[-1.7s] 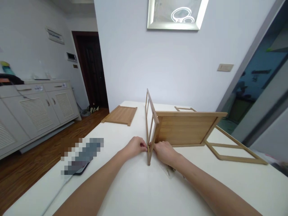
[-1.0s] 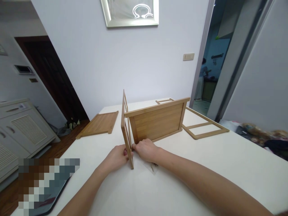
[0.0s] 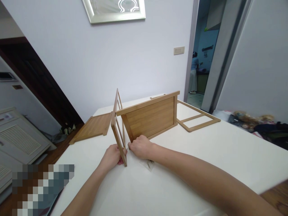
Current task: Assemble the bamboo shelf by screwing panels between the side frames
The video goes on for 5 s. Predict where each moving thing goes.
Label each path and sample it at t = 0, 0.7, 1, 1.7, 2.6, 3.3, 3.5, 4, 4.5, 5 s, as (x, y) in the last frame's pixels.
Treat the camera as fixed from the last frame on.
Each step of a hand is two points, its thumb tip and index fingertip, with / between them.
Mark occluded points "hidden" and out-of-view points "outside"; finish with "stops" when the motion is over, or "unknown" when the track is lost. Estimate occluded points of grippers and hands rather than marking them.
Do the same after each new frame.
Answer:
left hand: (126, 152)/(125, 154) (128, 150)/(126, 154) (128, 149)/(126, 152) (124, 148)/(125, 150) stops

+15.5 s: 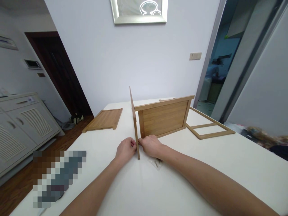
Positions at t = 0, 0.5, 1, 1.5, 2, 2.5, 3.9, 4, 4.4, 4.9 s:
left hand: (134, 145)/(135, 145) (133, 144)/(135, 146) (131, 143)/(135, 144) (133, 144)/(135, 146) (133, 143)/(135, 145) (132, 143)/(135, 144) (136, 142)/(138, 135) unknown
right hand: (144, 144)/(142, 144) (143, 142)/(141, 144) (142, 142)/(140, 143) (141, 142)/(139, 143) (141, 142)/(140, 144) (141, 141)/(141, 144) (152, 139)/(151, 142) (164, 135)/(162, 137) (185, 124)/(189, 117) (186, 123)/(184, 123)

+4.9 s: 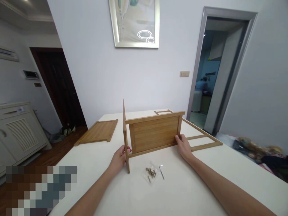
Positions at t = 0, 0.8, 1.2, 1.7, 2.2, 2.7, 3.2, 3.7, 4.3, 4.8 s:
metal hex key: (162, 172) (162, 172) (162, 172) (162, 172) (162, 172) (162, 172) (162, 172) (162, 172) (161, 172) (161, 160)
left hand: (131, 149)/(130, 150) (130, 149)/(129, 149) (122, 153)/(123, 155) (122, 157)/(124, 158) (122, 157)/(124, 156) (122, 155)/(123, 158) (122, 158)/(124, 158) (112, 143)/(113, 141) (148, 171)/(151, 172) (146, 168)/(150, 169)
right hand: (177, 135)/(176, 135) (177, 142)/(177, 138) (177, 141)/(177, 139) (177, 141)/(177, 140) (178, 141)/(177, 140) (178, 142)/(177, 140) (178, 141)/(177, 138) (164, 146)/(162, 142) (164, 164)/(160, 163) (160, 153)/(161, 156)

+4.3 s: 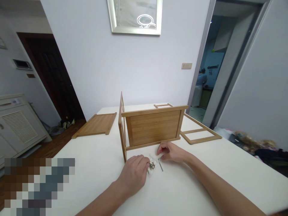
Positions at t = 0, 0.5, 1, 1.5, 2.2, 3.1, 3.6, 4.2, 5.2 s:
metal hex key: (160, 164) (161, 153) (154, 152) (147, 154) (146, 158) (130, 151) (122, 147) stops
clear bag of screws: (152, 166) (152, 166) (151, 168) (151, 171) stops
left hand: (147, 163)/(150, 165) (145, 161)/(149, 162) (149, 171)/(151, 170) (149, 182)/(150, 177) (144, 160)/(144, 166) (110, 148)/(111, 149) (117, 146)/(117, 145) (114, 149)/(116, 149) (114, 150)/(116, 149)
right hand: (163, 157)/(159, 156) (160, 146)/(161, 149) (154, 150)/(155, 152) (149, 150)/(150, 149) (148, 154)/(149, 156) (135, 147)/(137, 152) (134, 149)/(134, 150) (132, 151)/(126, 146) (133, 150)/(124, 147)

